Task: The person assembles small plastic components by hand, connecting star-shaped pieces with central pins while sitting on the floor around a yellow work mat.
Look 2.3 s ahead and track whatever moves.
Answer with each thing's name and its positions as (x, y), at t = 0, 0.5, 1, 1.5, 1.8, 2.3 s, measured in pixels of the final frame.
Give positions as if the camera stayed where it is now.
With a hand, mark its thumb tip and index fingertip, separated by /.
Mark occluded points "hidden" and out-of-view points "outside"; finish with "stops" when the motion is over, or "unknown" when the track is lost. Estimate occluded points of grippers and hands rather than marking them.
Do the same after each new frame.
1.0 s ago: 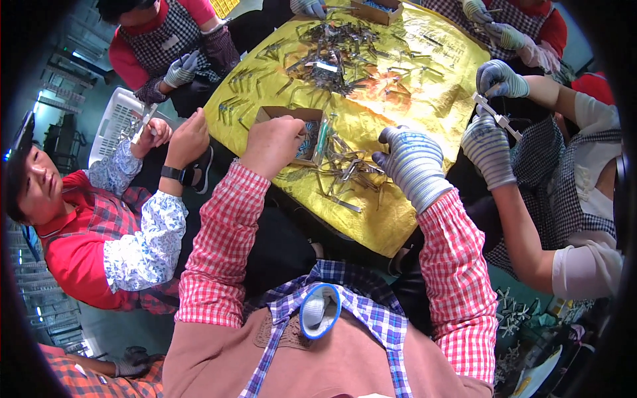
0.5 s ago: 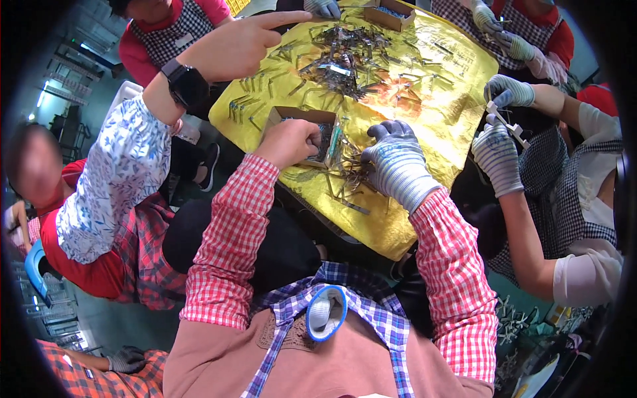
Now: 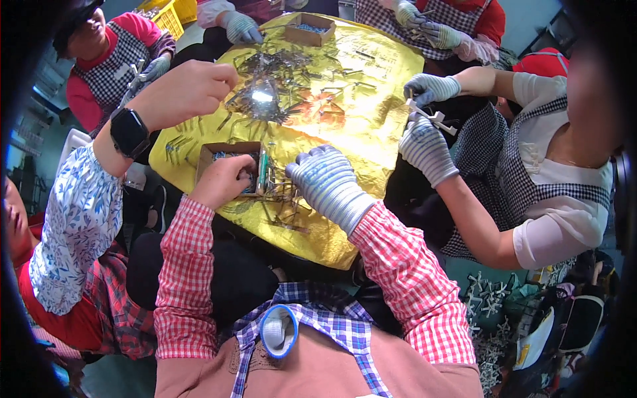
bent dark metal strip: hidden (299, 157) (302, 162) (337, 155) (334, 145) hidden
left hand: (248, 179)/(251, 169) (253, 167)/(257, 160) (284, 180)/(295, 171) (316, 176)/(319, 165) (314, 164)/(312, 155) (300, 169)/(302, 165)
right hand: (301, 177)/(298, 171) (317, 161)/(312, 152) (307, 168)/(303, 165) (336, 156)/(330, 152) (336, 146)/(329, 144) (320, 163)/(313, 168)

